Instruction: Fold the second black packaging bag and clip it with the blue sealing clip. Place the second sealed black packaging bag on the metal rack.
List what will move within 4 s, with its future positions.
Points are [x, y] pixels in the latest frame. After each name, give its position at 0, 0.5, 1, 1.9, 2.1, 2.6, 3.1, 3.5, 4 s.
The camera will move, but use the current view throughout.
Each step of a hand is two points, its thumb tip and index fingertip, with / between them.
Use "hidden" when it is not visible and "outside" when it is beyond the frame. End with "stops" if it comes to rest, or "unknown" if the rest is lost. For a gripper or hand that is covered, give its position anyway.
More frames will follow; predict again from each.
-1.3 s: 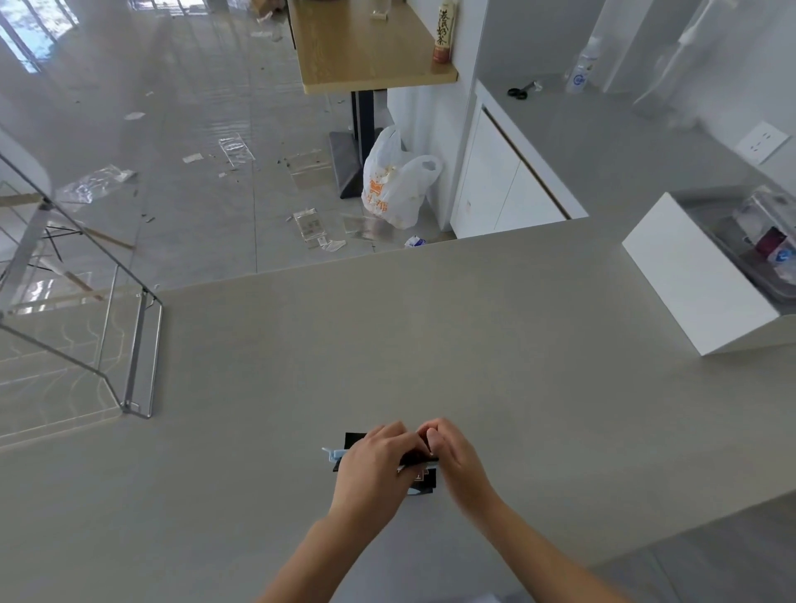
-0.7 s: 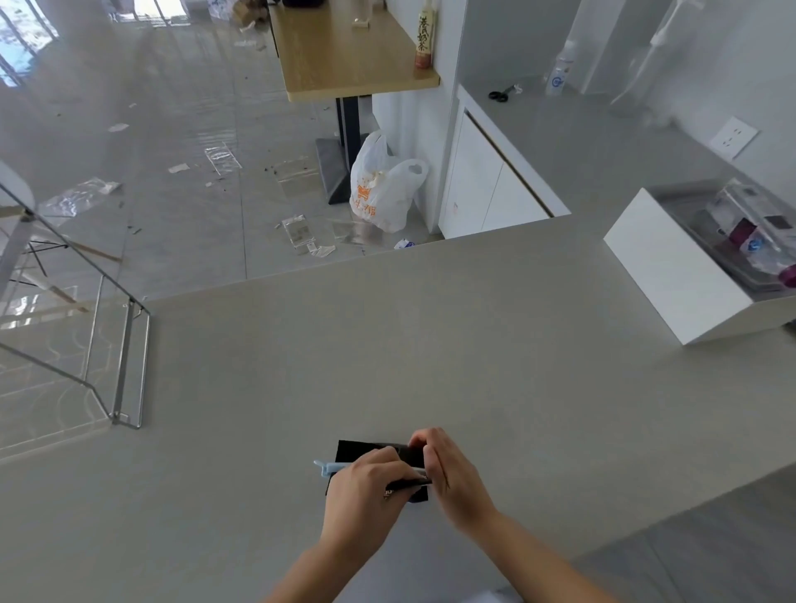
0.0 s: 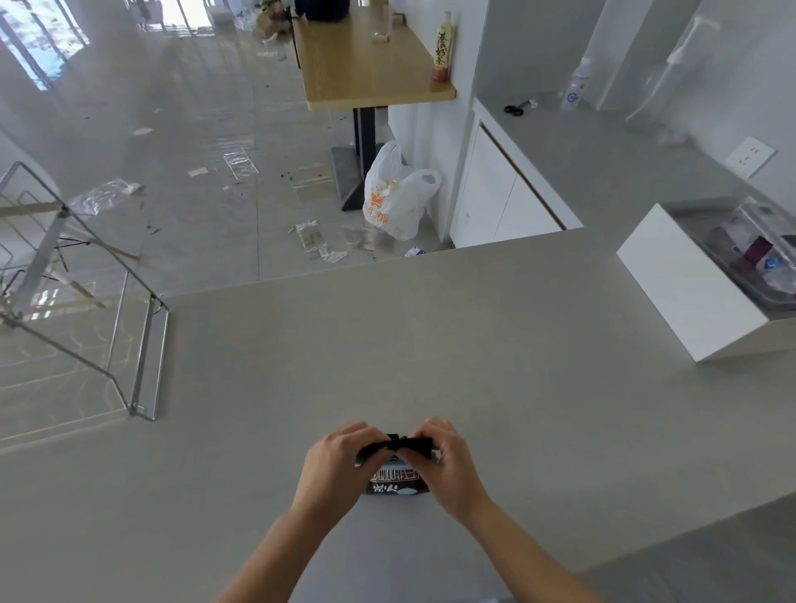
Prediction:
black packaging bag: [397, 470] [388, 461] [392, 493] [396, 457] [387, 443] [235, 341] outside outside outside
blue sealing clip: [393, 464] [385, 452] [385, 456] [395, 431] [379, 415] [225, 317] outside outside outside
left hand: [390, 452]/[392, 447] [354, 442]/[351, 456] [358, 456]/[373, 445] [376, 442]/[356, 406] [368, 458]/[335, 415] [213, 360]/[155, 310] outside outside outside
right hand: [395, 449]/[407, 455] [409, 428]/[410, 431] [347, 441]/[357, 426] [415, 436]/[434, 397] [409, 464]/[421, 436] [279, 348]/[288, 313] outside outside outside

